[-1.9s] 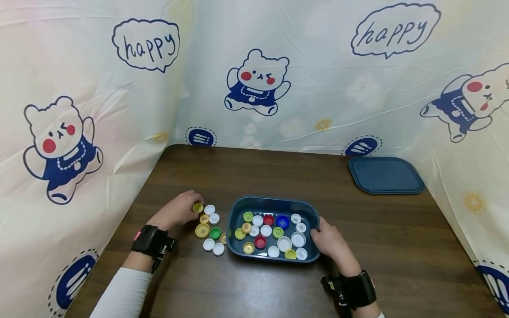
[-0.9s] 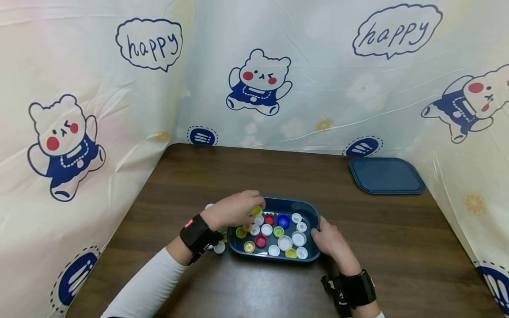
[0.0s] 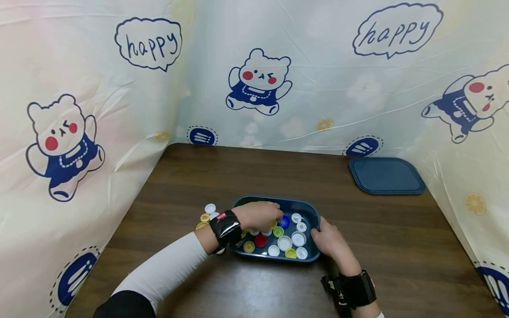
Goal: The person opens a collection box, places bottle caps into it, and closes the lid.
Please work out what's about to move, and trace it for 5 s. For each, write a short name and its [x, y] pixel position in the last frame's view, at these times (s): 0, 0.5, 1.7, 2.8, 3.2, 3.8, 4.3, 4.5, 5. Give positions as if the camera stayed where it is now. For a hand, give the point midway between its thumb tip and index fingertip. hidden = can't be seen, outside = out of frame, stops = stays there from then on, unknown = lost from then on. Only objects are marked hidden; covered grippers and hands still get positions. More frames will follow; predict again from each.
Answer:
white bottle cap: [210, 208] hidden [210, 208] [240, 196] [262, 214] [266, 235] stops
left hand: [268, 228] [257, 212] [206, 209] [237, 202] [259, 220] [261, 242] [263, 236] [260, 227] [221, 196]

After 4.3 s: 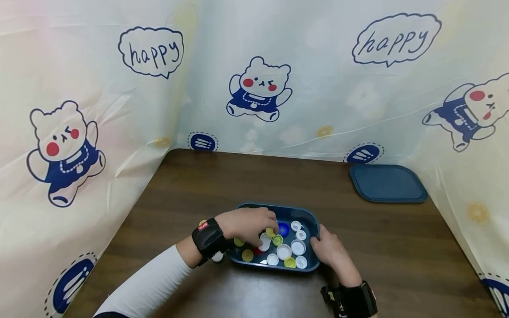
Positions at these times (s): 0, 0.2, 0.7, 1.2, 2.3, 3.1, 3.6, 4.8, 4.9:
white bottle cap: [214, 223] [214, 223] [214, 223] [214, 224] [216, 219] [234, 212] [257, 228] [255, 235] [255, 235]
left hand: [262, 243] [260, 233] [220, 201] [211, 222] [212, 223] [232, 218] [254, 234] [250, 224] [245, 221]

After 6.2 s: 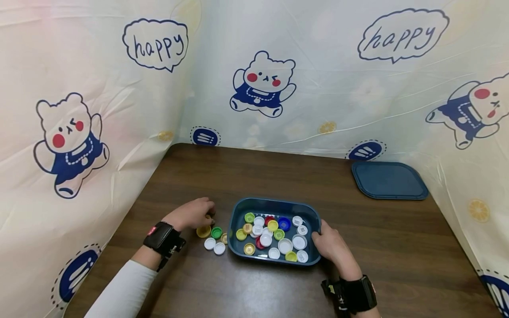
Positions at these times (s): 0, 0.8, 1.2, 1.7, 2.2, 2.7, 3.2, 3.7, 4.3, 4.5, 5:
small gold bottle cap: [208, 217] [214, 210] [236, 208] [258, 224] [261, 231] [249, 240] stops
large gold bottle cap: [204, 231] [204, 231] [204, 231] [204, 231] [204, 231] [204, 231] [204, 231] [203, 231] [204, 230] [205, 222] [240, 211]
left hand: [206, 219] [209, 214] [233, 213] [256, 229] [259, 234] [248, 224] [219, 219] [199, 231] [201, 234] [202, 227] [236, 217]

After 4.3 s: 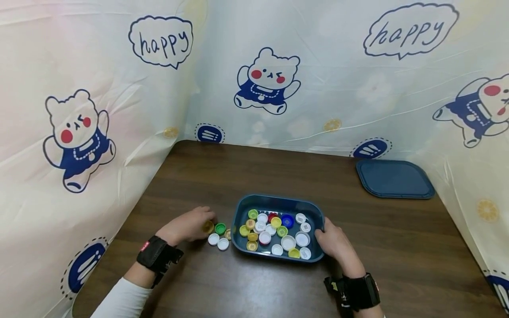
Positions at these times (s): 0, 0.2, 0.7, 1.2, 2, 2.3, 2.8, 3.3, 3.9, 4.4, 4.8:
large gold bottle cap: [208, 226] [209, 219] [244, 208] [278, 224] [286, 232] stops
green bottle cap: [220, 228] [220, 228] [220, 228] [220, 228] [220, 228] [220, 228] [220, 228] [220, 228] [221, 227] [221, 220] [226, 203]
left hand: [204, 230] [205, 223] [239, 214] [273, 227] [283, 231] [277, 223] [246, 208] [216, 222] [217, 231] [216, 224] [224, 208]

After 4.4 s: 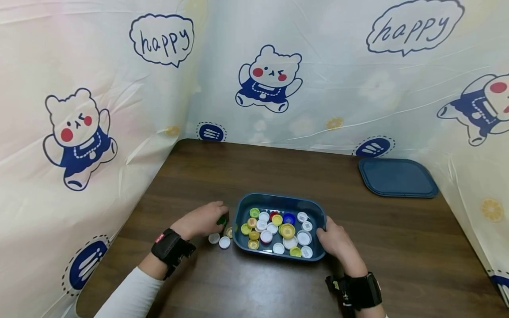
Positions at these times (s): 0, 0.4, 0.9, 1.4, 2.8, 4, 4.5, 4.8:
green bottle cap: [223, 219] [228, 202] [283, 221] [303, 238] stops
white bottle cap: [214, 238] [214, 238] [214, 238] [214, 238] [214, 238] [215, 218] [247, 208] [254, 207]
left hand: [217, 223] [225, 207] [278, 227] [296, 245] [222, 217] [212, 222] [242, 214] [250, 212]

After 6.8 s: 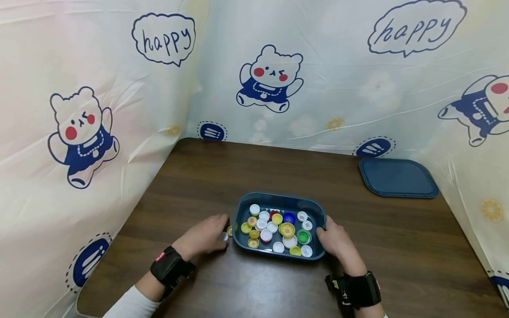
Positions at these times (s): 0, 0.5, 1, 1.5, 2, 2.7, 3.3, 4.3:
white bottle cap: [225, 237] [221, 223] [244, 207] [271, 208] [291, 214] [289, 218] stops
left hand: [220, 237] [216, 225] [241, 213] [267, 214] [287, 217] [279, 213] [237, 208] [228, 231]

